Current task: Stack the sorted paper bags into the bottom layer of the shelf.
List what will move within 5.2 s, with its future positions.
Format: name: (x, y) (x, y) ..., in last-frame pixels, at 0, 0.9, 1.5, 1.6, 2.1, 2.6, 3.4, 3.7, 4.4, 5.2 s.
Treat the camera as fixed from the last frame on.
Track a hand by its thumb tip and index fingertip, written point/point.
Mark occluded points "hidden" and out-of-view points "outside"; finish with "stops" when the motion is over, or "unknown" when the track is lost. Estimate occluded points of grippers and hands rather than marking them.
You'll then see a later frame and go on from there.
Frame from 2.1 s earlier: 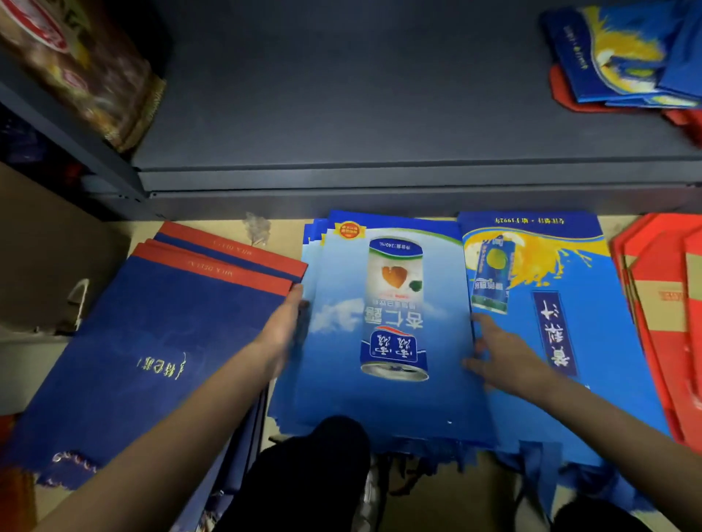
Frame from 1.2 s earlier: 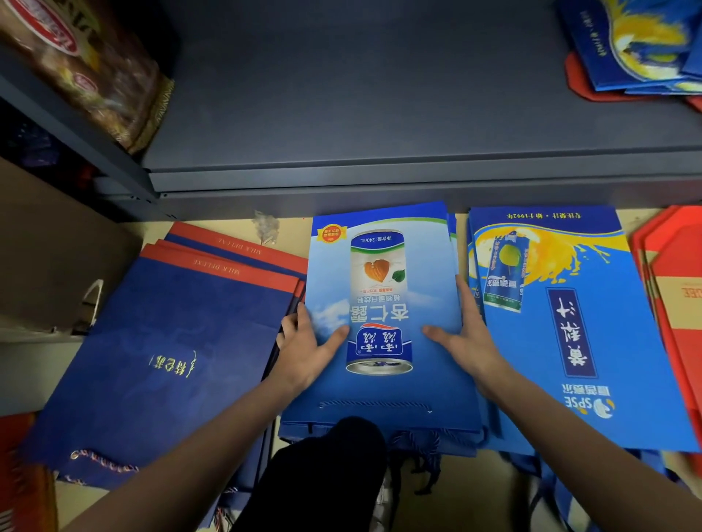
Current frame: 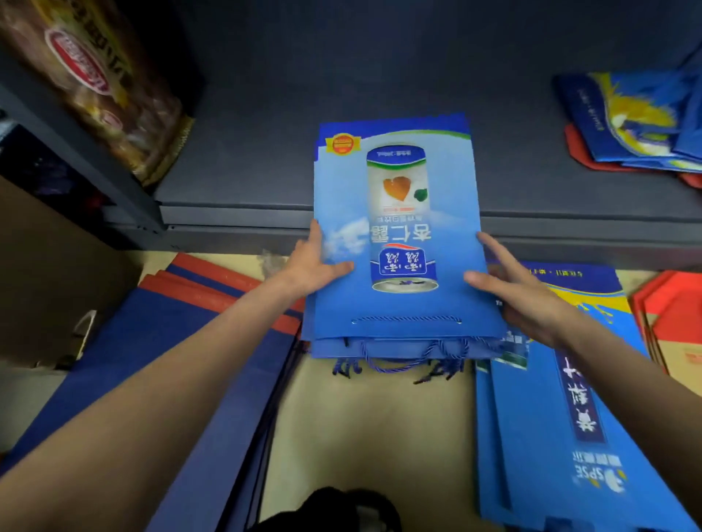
stack of light blue almond drink bags: (400, 233) (341, 182) (258, 145) (247, 138) (237, 139) stops
stack of navy bags with red trim: (181, 406) (181, 406) (181, 406) (181, 406) (149, 404) (149, 408) (453, 400) (470, 414) (462, 205) (410, 167)
left hand: (365, 265)/(329, 225) (295, 284)/(257, 215) (209, 218)/(165, 197) (212, 223)/(164, 201) (197, 342)/(146, 312) (160, 337)/(112, 325) (396, 338)/(367, 300) (403, 364)/(378, 313) (378, 198)/(334, 150) (368, 283)/(401, 213)
right hand: (453, 278)/(463, 233) (372, 277)/(400, 204) (288, 227)/(302, 155) (289, 211)/(302, 142) (254, 340)/(317, 303) (246, 353)/(261, 334) (545, 315)/(554, 285) (530, 408)/(548, 352) (516, 186)/(540, 153) (489, 279)/(495, 199)

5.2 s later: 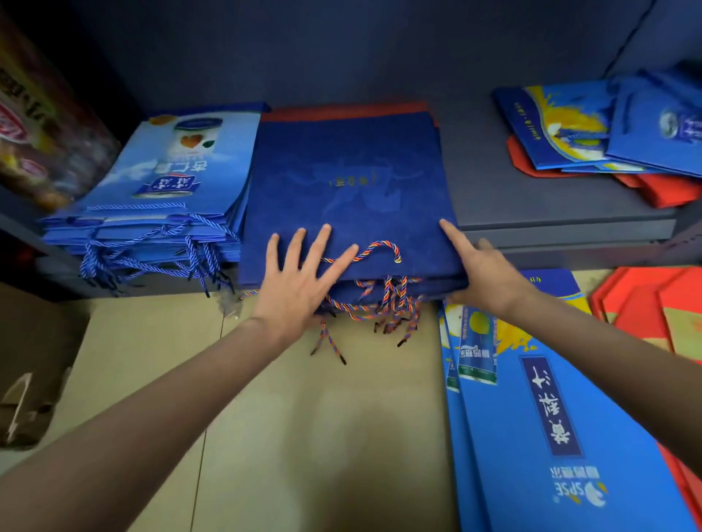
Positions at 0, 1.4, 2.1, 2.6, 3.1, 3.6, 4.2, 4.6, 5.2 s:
stack of navy bags with red trim: (351, 192) (334, 154) stops
stack of blue pear juice bags: (551, 404) (591, 423) (607, 442) outside (598, 109) (538, 111) (584, 39) stops
small bunch of blue pear juice bags: (557, 126) (557, 126) (557, 126) (557, 126) (557, 126) (568, 123) (565, 126) (550, 200) (451, 198)
left hand: (327, 312)/(350, 238) (477, 397)/(457, 345) (503, 384)/(460, 361) (573, 336)/(554, 281) (412, 150)/(387, 98) (475, 205)/(464, 164) (454, 106)/(436, 109) (477, 191)/(454, 168) (449, 187)/(427, 155)
right hand: (448, 296)/(444, 215) (585, 438)/(624, 398) (593, 444)/(616, 404) outside (553, 193)/(549, 176) (605, 172)/(592, 136) (652, 166)/(622, 151) (672, 252)/(677, 230) (578, 243)/(573, 232)

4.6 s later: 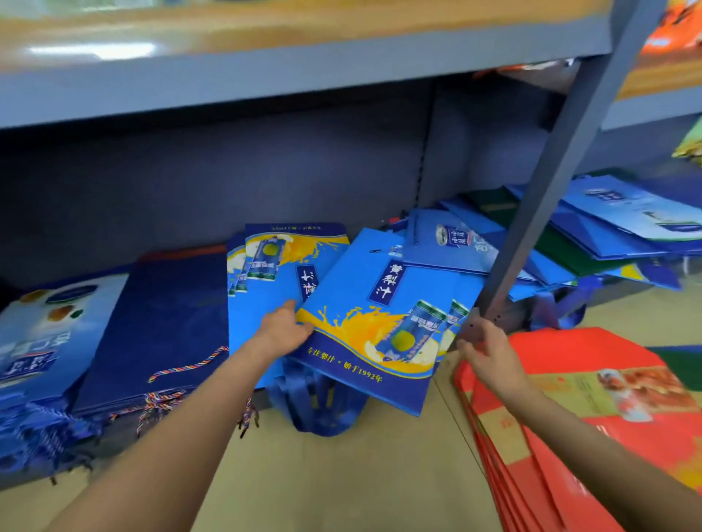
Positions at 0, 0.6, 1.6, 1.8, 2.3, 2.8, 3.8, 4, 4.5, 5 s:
stack of navy bags with red trim: (165, 324) (165, 324) (165, 324) (165, 324) (165, 324) (165, 324) (210, 324) (218, 319) (210, 319) (193, 321)
stack of blue pear juice bags: (280, 291) (280, 291) (280, 291) (280, 291) (280, 291) (280, 291) (333, 354) (350, 338) (361, 366) (362, 375)
small bunch of blue pear juice bags: (378, 313) (293, 330) (241, 325) (251, 323) (258, 327) (282, 294) (330, 286) (340, 276) (343, 297) (333, 305)
left hand: (309, 323)/(295, 303) (274, 331)/(261, 304) (156, 350)/(125, 342) (204, 361)/(177, 348) (233, 357)/(222, 343) (257, 314)/(230, 307) (267, 392)/(277, 331) (243, 381)/(258, 329) (291, 373)/(296, 326) (294, 360)/(294, 327)
right hand: (456, 346)/(455, 328) (386, 354)/(382, 346) (316, 346)/(311, 317) (341, 319)/(360, 278) (349, 333)/(367, 331) (354, 323)/(378, 299) (398, 325)/(413, 306) (420, 296)/(432, 274) (436, 324)/(447, 303) (428, 335)/(438, 311)

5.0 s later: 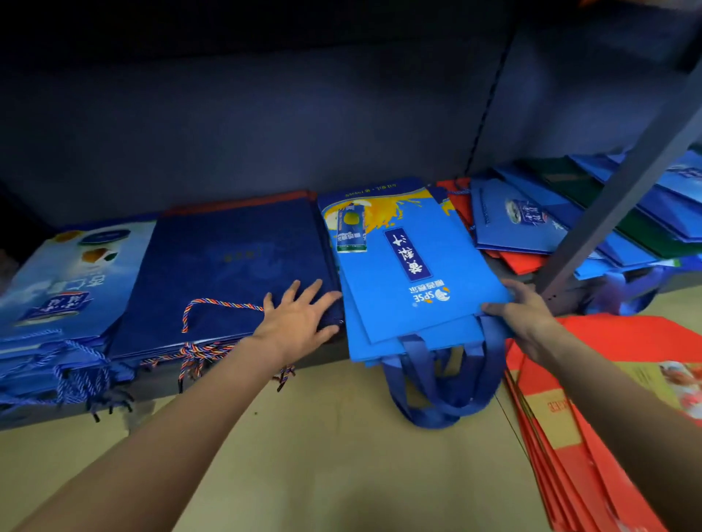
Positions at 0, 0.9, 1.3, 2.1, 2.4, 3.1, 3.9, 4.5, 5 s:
stack of navy bags with red trim: (230, 274) (208, 271) stops
small bunch of blue pear juice bags: (408, 261) (410, 224) (410, 224) (410, 224) (410, 224) (410, 224) (410, 224) (410, 224) hidden
light blue almond drink bag: (521, 217) (521, 201) (477, 245) (418, 178) (306, 166) (306, 228) (240, 261) (203, 260) (249, 265)
single blue pear juice bag: hidden hidden hidden (334, 156) (225, 98) (421, 239) (407, 242) (398, 240) (381, 258)
left hand: (338, 321)/(338, 287) (402, 320)/(399, 274) (370, 270)/(362, 248) (284, 235)/(293, 217) (225, 259)/(234, 241) (220, 254)/(220, 242) (155, 316)/(156, 303) (89, 312)/(83, 297) (143, 330)/(151, 308)
right hand: (482, 308)/(493, 284) (502, 228)/(497, 222) (506, 331)/(492, 330) (444, 243)/(495, 181) (336, 239)/(378, 155) (460, 268)/(464, 234) (448, 283)/(429, 276) (361, 271)/(367, 279) (290, 269)/(313, 255)

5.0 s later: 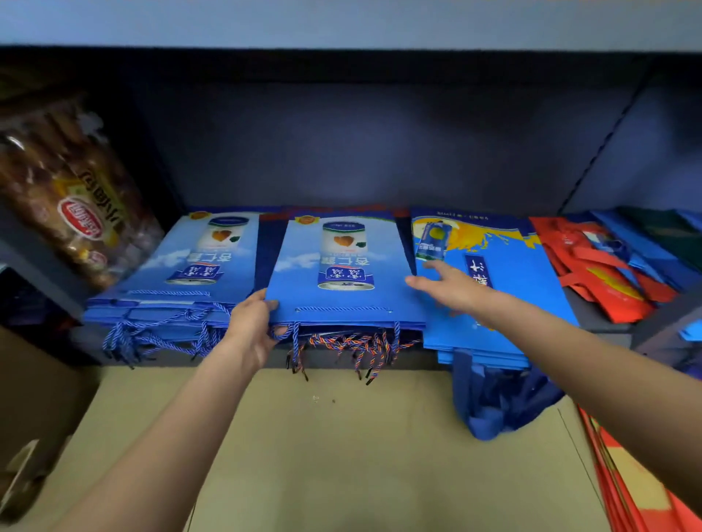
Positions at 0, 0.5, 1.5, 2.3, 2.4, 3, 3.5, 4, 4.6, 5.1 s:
stack of navy bags with red trim: (340, 340) (340, 340) (346, 270) stops
light blue almond drink bag: (343, 267) (247, 250) (209, 258) stops
red tote bag: (598, 269) (598, 269) (598, 269) (598, 269) (598, 269) (596, 255) (616, 245) (642, 189) (542, 311) (559, 315)
left hand: (273, 306)/(281, 289) (140, 275)/(126, 260) (276, 290)/(267, 277) (496, 318)/(489, 285) (517, 328)/(512, 291) (528, 345)/(519, 300) (525, 344)/(517, 299) (512, 328)/(505, 302) (466, 279)/(452, 255) (481, 311)/(473, 292)
right hand: (407, 277)/(420, 267) (282, 261)/(292, 245) (393, 359)/(387, 340) (580, 333)/(591, 310) (588, 334)/(599, 311) (606, 284)/(596, 278) (647, 226)/(659, 219) outside (615, 360)/(623, 356) (670, 363)/(671, 321)

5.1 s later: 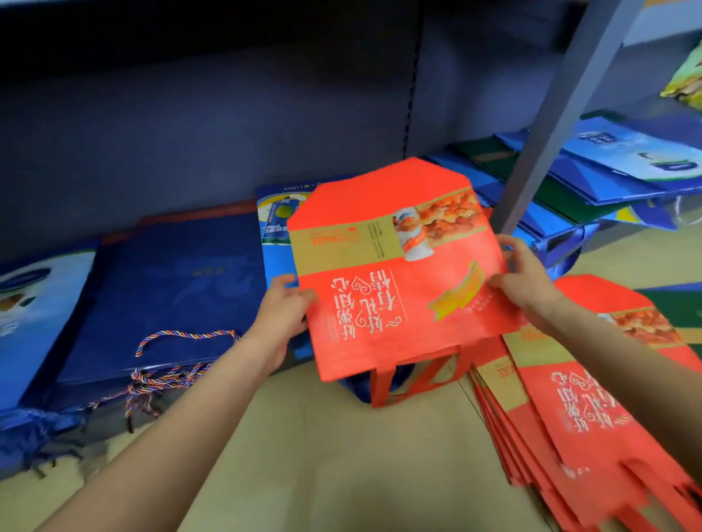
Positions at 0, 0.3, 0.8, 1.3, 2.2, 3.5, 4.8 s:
red tote bag: (400, 269) (494, 363) (611, 383) (563, 393) (563, 396) (518, 402) (479, 408)
stack of red tote bags: (592, 389) (592, 389) (592, 389) (630, 392) (612, 387) (571, 388) (528, 418)
left hand: (316, 294)/(307, 276) (448, 375)/(434, 350) (535, 360)/(498, 347) (518, 344)/(466, 339) (501, 355)/(467, 341) (461, 354)/(452, 292) (427, 340)/(429, 276)
right hand: (493, 282)/(487, 244) (584, 344)/(585, 305) (688, 384)/outside (603, 383)/(649, 350) (602, 380)/(638, 343) (566, 391)/(588, 345) (533, 398)/(533, 366)

